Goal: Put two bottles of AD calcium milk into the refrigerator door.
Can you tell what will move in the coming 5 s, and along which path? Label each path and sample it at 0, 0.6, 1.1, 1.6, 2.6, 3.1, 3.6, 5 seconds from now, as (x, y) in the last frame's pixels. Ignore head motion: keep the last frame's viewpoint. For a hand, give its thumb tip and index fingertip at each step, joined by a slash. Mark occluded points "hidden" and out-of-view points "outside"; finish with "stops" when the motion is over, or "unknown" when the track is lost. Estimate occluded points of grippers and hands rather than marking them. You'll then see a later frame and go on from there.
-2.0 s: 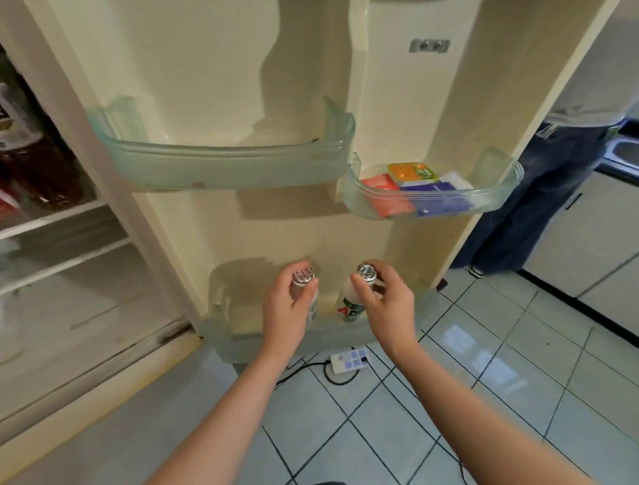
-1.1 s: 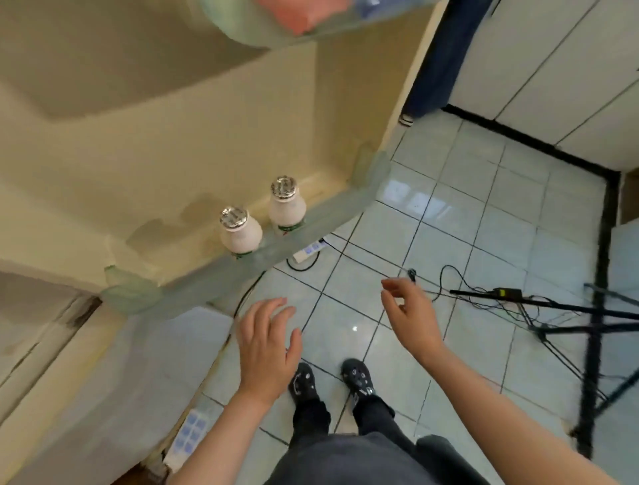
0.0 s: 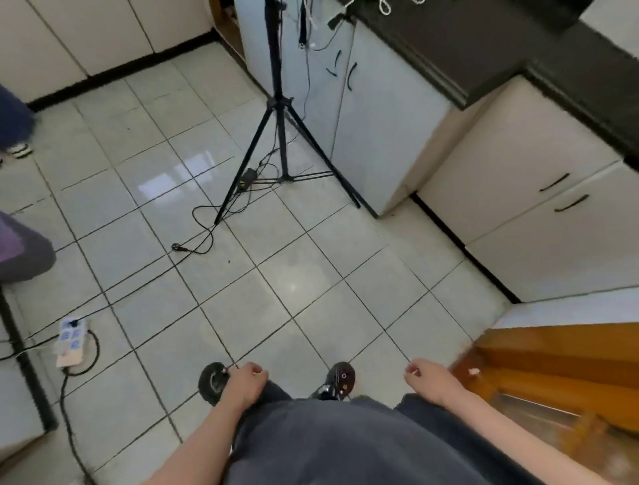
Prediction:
white AD calcium milk bottle: hidden outside outside outside outside outside outside (264, 384)
white AD calcium milk bottle: hidden outside outside outside outside outside outside (266, 269)
left hand: (266, 374)/(266, 384) (398, 280)/(386, 290) (534, 180)/(521, 181) (615, 150)/(608, 156) outside outside outside (246, 380)/(230, 384)
right hand: (405, 372)/(405, 371) (509, 389)/(500, 394) (614, 261)/(605, 263) outside outside outside outside (241, 249)/(242, 246)

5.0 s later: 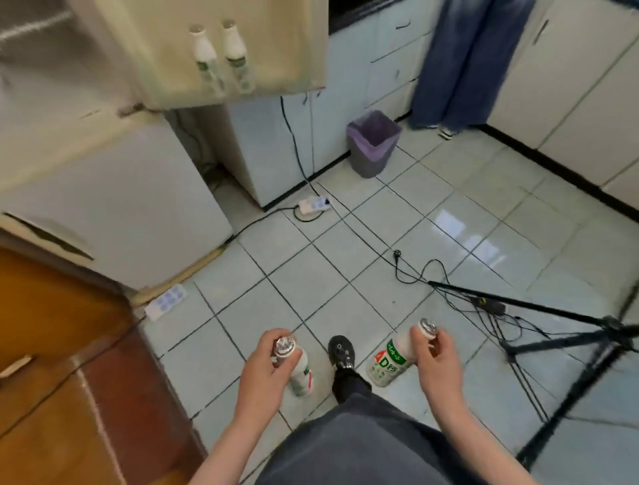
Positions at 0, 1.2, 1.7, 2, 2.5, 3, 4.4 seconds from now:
white AD calcium milk bottle: (295, 367) (149, 63) (144, 0) (176, 59) (173, 61) (173, 61) hidden
white AD calcium milk bottle: (399, 355) (246, 61) (253, 2) (265, 45) (271, 47) (271, 47) hidden
left hand: (298, 351)/(296, 338) (145, 46)/(135, 23) outside (176, 44)/(172, 32) (156, 50)/(143, 37) (211, 247)/(203, 251) outside
right hand: (415, 327)/(418, 328) (250, 38)/(254, 35) outside (259, 35)/(265, 33) (276, 78)/(288, 62) (282, 286)/(292, 293) outside

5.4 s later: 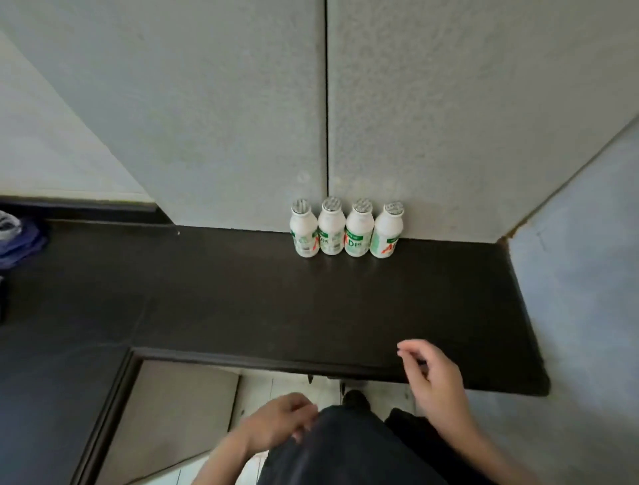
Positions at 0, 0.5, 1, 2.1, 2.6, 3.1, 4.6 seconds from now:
white AD calcium milk bottle: (305, 229) (305, 229) (302, 252) outside outside hidden hidden
white AD calcium milk bottle: (386, 230) (386, 230) (389, 232) outside outside hidden hidden
left hand: (317, 407)/(315, 417) (308, 218)/(287, 191) (295, 237)/(284, 218) outside unknown
right hand: (401, 356)/(393, 348) (385, 231)/(399, 203) (390, 220)/(396, 211) outside unknown

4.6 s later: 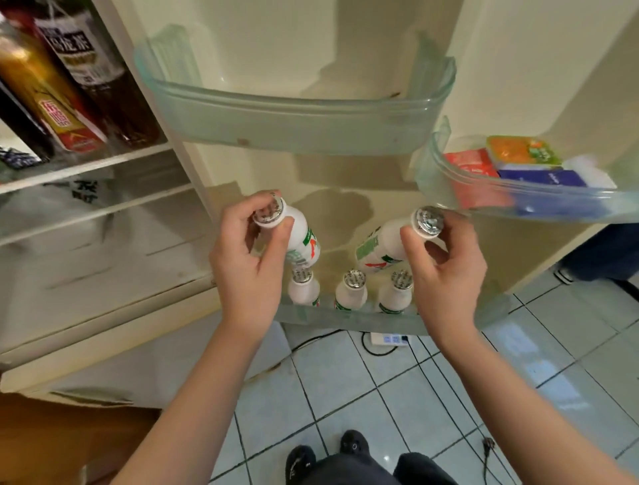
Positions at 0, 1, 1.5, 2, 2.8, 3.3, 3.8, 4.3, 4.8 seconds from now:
white AD calcium milk bottle: (293, 233) (330, 263) stops
white AD calcium milk bottle: (395, 241) (373, 267) stops
left hand: (283, 220)/(272, 198) (329, 265)/(328, 240) (323, 471)/(327, 457) outside outside unknown
right hand: (407, 225)/(423, 214) (387, 273)/(394, 253) outside outside unknown

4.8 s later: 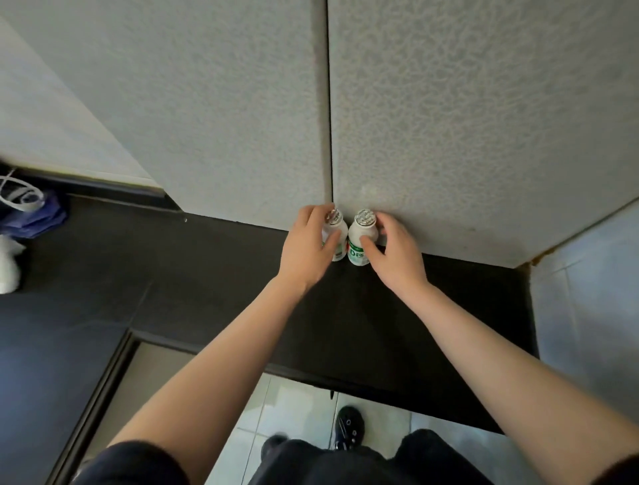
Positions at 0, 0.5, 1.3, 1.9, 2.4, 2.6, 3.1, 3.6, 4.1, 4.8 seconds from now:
white AD calcium milk bottle: (335, 235) (305, 265) outside outside hidden hidden hidden hidden hidden hidden
white AD calcium milk bottle: (361, 238) (357, 250) (245, 477) outside hidden hidden hidden hidden hidden hidden
left hand: (336, 231)/(332, 205) (297, 252)/(285, 240) outside unknown
right hand: (361, 236)/(368, 211) (352, 245)/(363, 232) (218, 461)/(220, 452) outside unknown

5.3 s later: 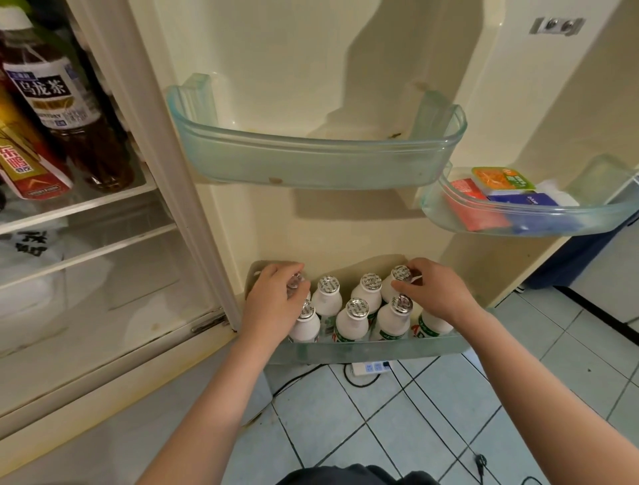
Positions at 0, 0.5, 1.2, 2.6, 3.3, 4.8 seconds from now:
white AD calcium milk bottle: (306, 323) (306, 323) (298, 320) (274, 322) stops
white AD calcium milk bottle: (298, 286) (291, 287) (291, 287) (291, 287) (288, 291) (278, 288)
left hand: (304, 277)/(302, 258) (238, 272)/(220, 250) (247, 248)/(219, 214) (241, 249)/(218, 216) (243, 249)/(218, 210) (244, 249)/(222, 218)
right hand: (392, 280)/(403, 265) (397, 259)/(399, 247) (293, 313)/(285, 290) (260, 320)/(272, 301) (282, 278)/(280, 259) (315, 286)/(321, 274)

